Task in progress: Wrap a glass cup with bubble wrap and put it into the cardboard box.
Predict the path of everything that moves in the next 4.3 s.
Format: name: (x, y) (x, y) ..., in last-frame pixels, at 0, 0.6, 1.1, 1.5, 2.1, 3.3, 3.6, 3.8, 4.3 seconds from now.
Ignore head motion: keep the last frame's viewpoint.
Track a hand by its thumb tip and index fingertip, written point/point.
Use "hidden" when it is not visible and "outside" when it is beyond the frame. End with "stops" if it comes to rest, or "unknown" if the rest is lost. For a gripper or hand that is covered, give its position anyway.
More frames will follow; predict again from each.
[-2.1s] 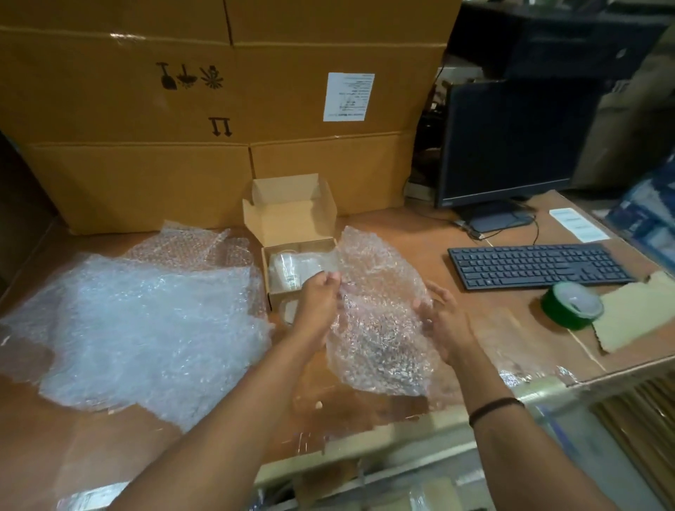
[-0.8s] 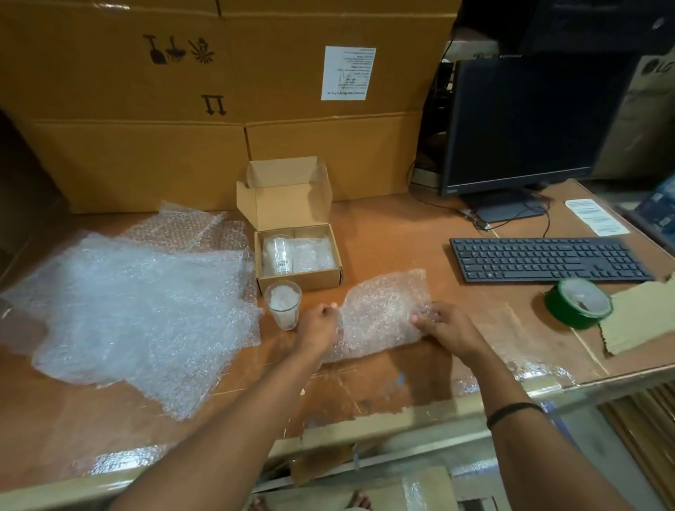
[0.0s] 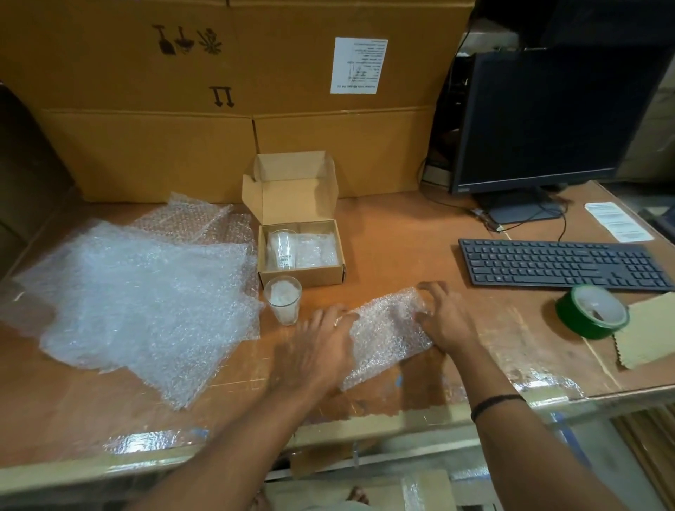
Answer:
bubble wrap sheet: (384, 335) (366, 322) (366, 317) (366, 330) (348, 334) (357, 271) (310, 264) (285, 262) (261, 296)
left hand: (352, 334)/(357, 306) (345, 347)/(346, 333) (329, 324)/(328, 336) (324, 329)/(325, 318) (320, 333)/(316, 326) (282, 330)/(257, 299) (298, 315)/(279, 284) (297, 315)/(279, 281) (294, 321)/(281, 305)
right hand: (413, 317)/(416, 289) (387, 325)/(390, 301) (394, 357)/(392, 322) (401, 314)/(403, 321) (367, 337)/(356, 309) (372, 289)/(367, 270) (331, 274)/(333, 261) (308, 272)/(300, 264) (271, 302)/(280, 294)

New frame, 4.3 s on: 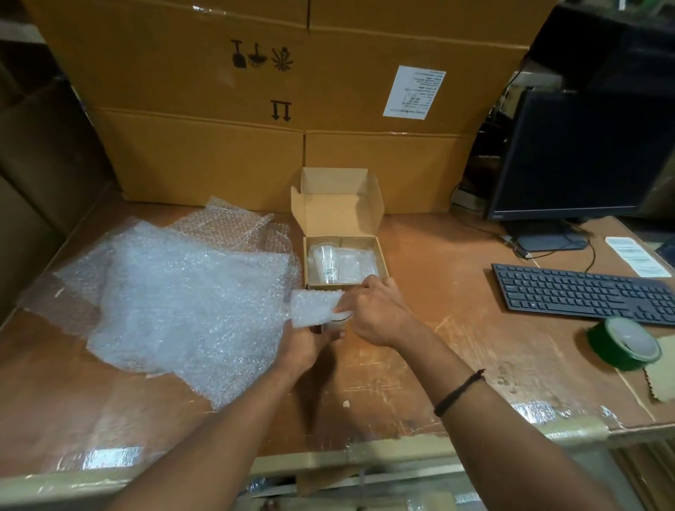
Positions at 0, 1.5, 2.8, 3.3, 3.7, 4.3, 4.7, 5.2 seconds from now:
bubble wrap sheet: (319, 309) (331, 311) (333, 309) (352, 303) hidden hidden hidden hidden
clear glass cup: (331, 327) (331, 316) (333, 315) (351, 306) (367, 261) (357, 266) stops
left hand: (344, 336)/(332, 319) (347, 340)/(333, 307) (269, 317)/(284, 289) (292, 289)/(298, 275) (338, 280)/(331, 263) stops
right hand: (334, 317)/(333, 308) (335, 322)/(322, 310) (329, 305)/(345, 288) (351, 311)/(351, 293) (377, 266)/(360, 252) (362, 271)/(354, 259) (362, 268)/(372, 274) (368, 271)/(381, 276)

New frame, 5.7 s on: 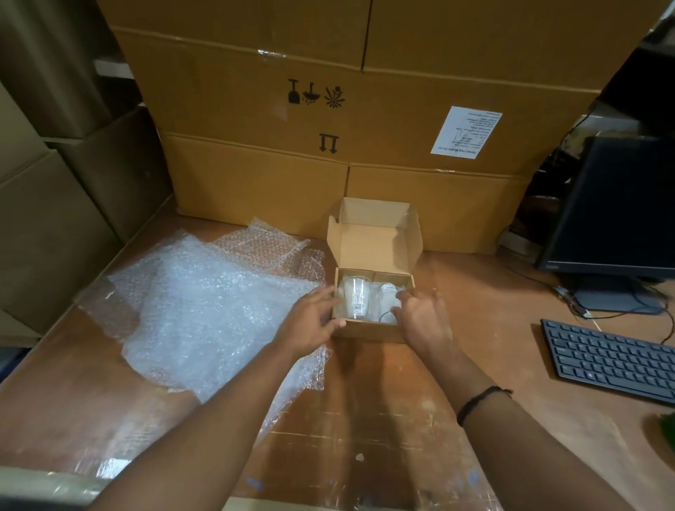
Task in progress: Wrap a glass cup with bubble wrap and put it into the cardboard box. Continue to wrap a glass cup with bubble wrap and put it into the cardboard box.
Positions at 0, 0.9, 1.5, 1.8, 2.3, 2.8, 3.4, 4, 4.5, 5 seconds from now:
bubble wrap sheet: hidden (251, 347) (245, 358) (242, 359) (224, 352) (277, 363) (399, 404) (392, 389) (414, 416) (412, 404)
left hand: (344, 319)/(341, 294) (242, 338)/(246, 332) (233, 344)/(239, 337) (232, 326)/(238, 310) (215, 294)/(206, 271) (272, 339)/(265, 319) (327, 374)/(321, 341) (335, 389)/(356, 339) (355, 389)/(361, 356) (347, 361)/(343, 338)
right hand: (394, 306)/(399, 299) (337, 370)/(352, 349) (308, 339)/(319, 324) (273, 369)/(293, 336) (275, 361)/(296, 334) (338, 354)/(333, 328) (437, 381)/(410, 360) (402, 402)/(402, 381) (444, 422)/(475, 363) (403, 417)/(424, 377)

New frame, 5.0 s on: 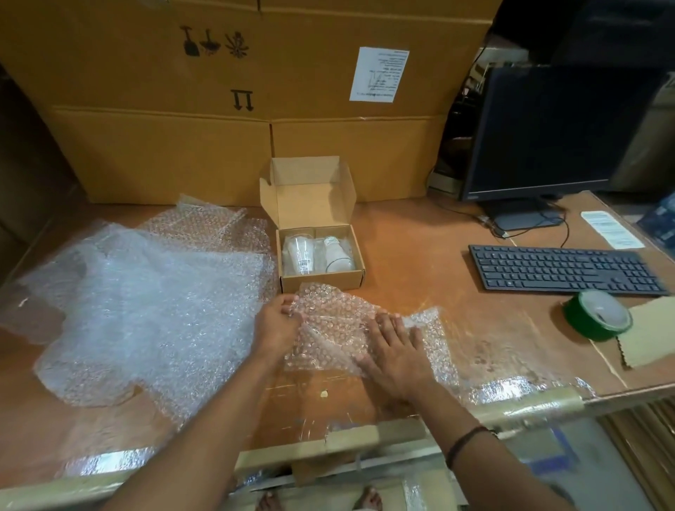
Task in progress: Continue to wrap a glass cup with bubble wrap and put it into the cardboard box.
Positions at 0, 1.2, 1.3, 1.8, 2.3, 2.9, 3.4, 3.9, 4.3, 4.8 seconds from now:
bubble wrap sheet: (364, 337) (368, 333) (375, 333) (387, 335) (401, 336) (394, 336) (391, 343) (358, 328) (360, 329) (357, 334)
left hand: (300, 314)/(293, 294) (307, 303)/(311, 301) (321, 292)/(326, 294) (353, 293)/(357, 289) (383, 343)/(378, 306) (375, 358)/(373, 315) (358, 354)/(348, 360) (321, 301)/(318, 302) (318, 324)/(317, 320) (312, 333)/(316, 326)
right hand: (358, 350)/(373, 312) (356, 331)/(358, 311) (377, 322)/(376, 318) (372, 337)/(375, 346) (440, 353)/(441, 354) (403, 341)/(412, 316) (394, 314)/(380, 290) (380, 309)/(390, 305) (383, 320)/(390, 302) (398, 324)/(391, 321)

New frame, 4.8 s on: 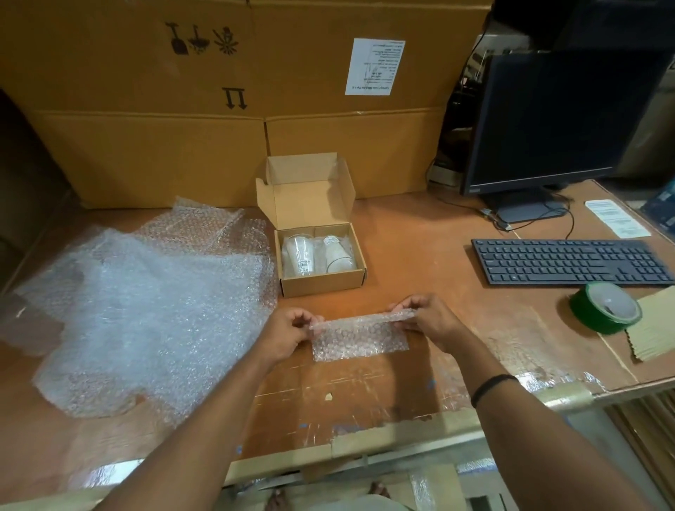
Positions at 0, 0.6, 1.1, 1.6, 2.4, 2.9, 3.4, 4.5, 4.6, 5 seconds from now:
bubble wrap sheet: (360, 335) (359, 336) (360, 338) (356, 319) (326, 264) (325, 258) (325, 256) (328, 251) stops
left hand: (314, 335)/(318, 328) (319, 350)/(333, 347) (340, 359)/(339, 344) (324, 322)/(313, 329) (305, 276)/(292, 265) (309, 269)/(298, 247) (320, 267)/(315, 262) (347, 282)/(319, 280) (345, 274)/(321, 267) (345, 279)/(328, 276)
right hand: (401, 323)/(394, 321) (392, 329)/(387, 304) (385, 318)/(378, 302) (384, 302)/(391, 298) (343, 241)/(343, 231) (345, 232)/(332, 226) (343, 226)/(321, 231) (336, 236)/(322, 233) (334, 239)/(323, 235) (326, 236)/(323, 235)

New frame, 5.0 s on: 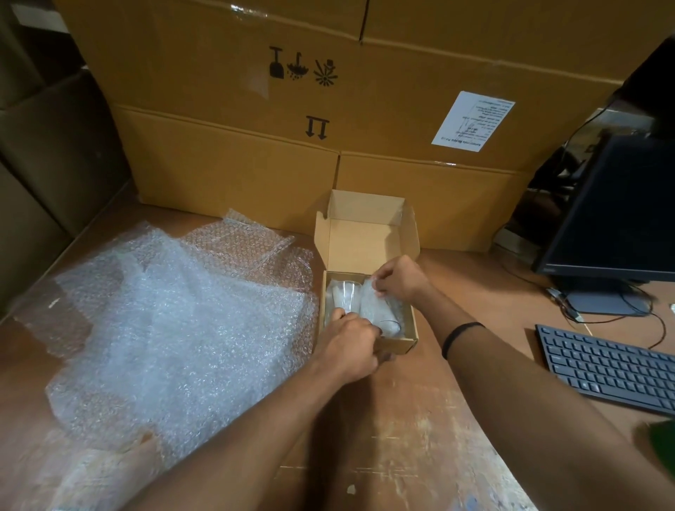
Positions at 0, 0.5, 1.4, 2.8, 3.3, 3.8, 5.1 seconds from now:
bubble wrap sheet: hidden hidden hidden (238, 399) (277, 412) (380, 400) (392, 416)
left hand: (395, 350)/(374, 339) (382, 347)/(367, 325) (369, 357)/(363, 333) (266, 436)/(280, 428) (243, 381)/(231, 375) (313, 397)/(313, 371) (358, 390)/(358, 374)
right hand: (378, 289)/(375, 288) (384, 279)/(375, 277) (397, 303)/(367, 289) (348, 364)/(331, 369) (334, 399)/(336, 401) (453, 385)/(450, 392) (368, 474)/(369, 436)

